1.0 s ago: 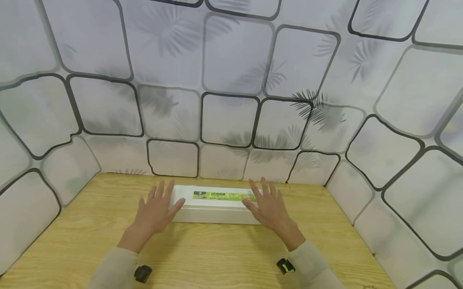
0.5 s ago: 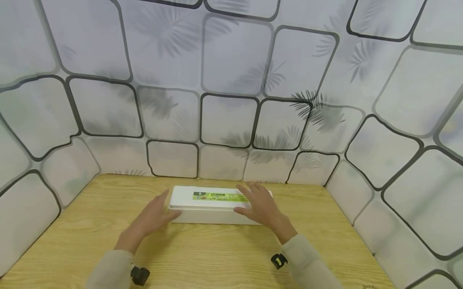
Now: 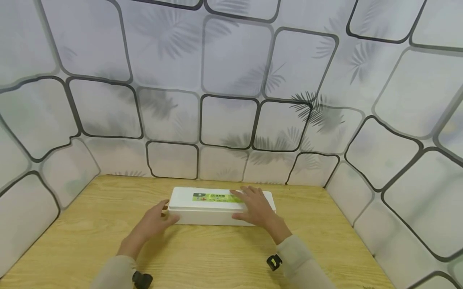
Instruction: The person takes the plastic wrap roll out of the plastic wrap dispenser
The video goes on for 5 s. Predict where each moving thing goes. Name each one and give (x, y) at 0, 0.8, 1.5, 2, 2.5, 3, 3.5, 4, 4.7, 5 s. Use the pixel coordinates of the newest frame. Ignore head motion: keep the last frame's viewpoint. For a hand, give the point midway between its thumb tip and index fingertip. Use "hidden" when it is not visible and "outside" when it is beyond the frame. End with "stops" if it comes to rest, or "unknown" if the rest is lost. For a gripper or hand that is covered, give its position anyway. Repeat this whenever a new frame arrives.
white dispenser lid with green label: (222, 199) (222, 199) (222, 199) (222, 199) (222, 199) (222, 195) (229, 192) (249, 190) (275, 193) (284, 194)
right hand: (230, 203) (229, 205) (228, 206) (229, 206) (224, 205) (225, 202) (231, 199) (249, 196) (273, 198) (281, 198)

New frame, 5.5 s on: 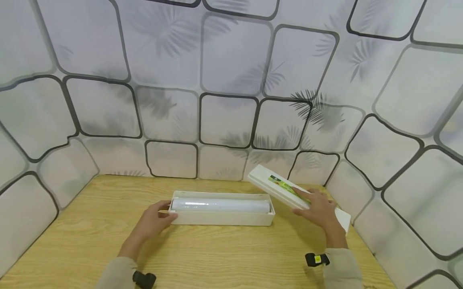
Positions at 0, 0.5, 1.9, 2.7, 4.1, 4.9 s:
white dispenser lid with green label: (297, 196) (312, 201) (324, 216) stops
right hand: (292, 198) (308, 202) (318, 213) (318, 214) (264, 197) (245, 203)

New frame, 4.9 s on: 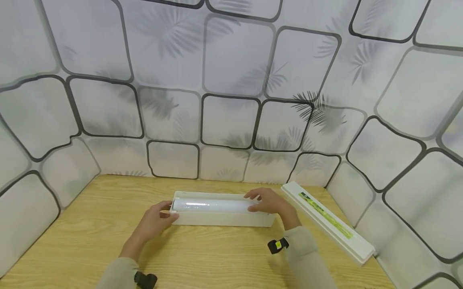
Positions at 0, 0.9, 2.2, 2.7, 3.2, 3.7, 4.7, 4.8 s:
plastic wrap roll: (222, 206) (223, 206) (226, 199) (236, 192) (249, 189) (262, 190) (279, 191) (280, 191)
right hand: (246, 203) (241, 207) (244, 198) (256, 193) (268, 193) (279, 195) (295, 198) (296, 199)

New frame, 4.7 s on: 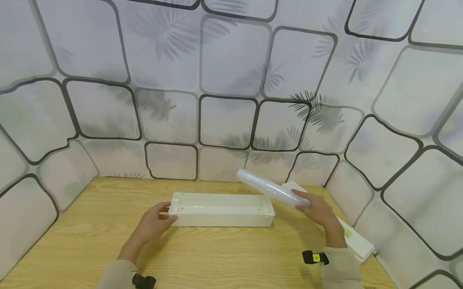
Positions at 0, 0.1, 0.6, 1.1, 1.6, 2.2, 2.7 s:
plastic wrap roll: (278, 191) (279, 191) (282, 194) (284, 200) (282, 202) (283, 206) (283, 208)
right hand: (294, 198) (294, 198) (297, 200) (298, 203) (296, 205) (295, 210) (295, 212)

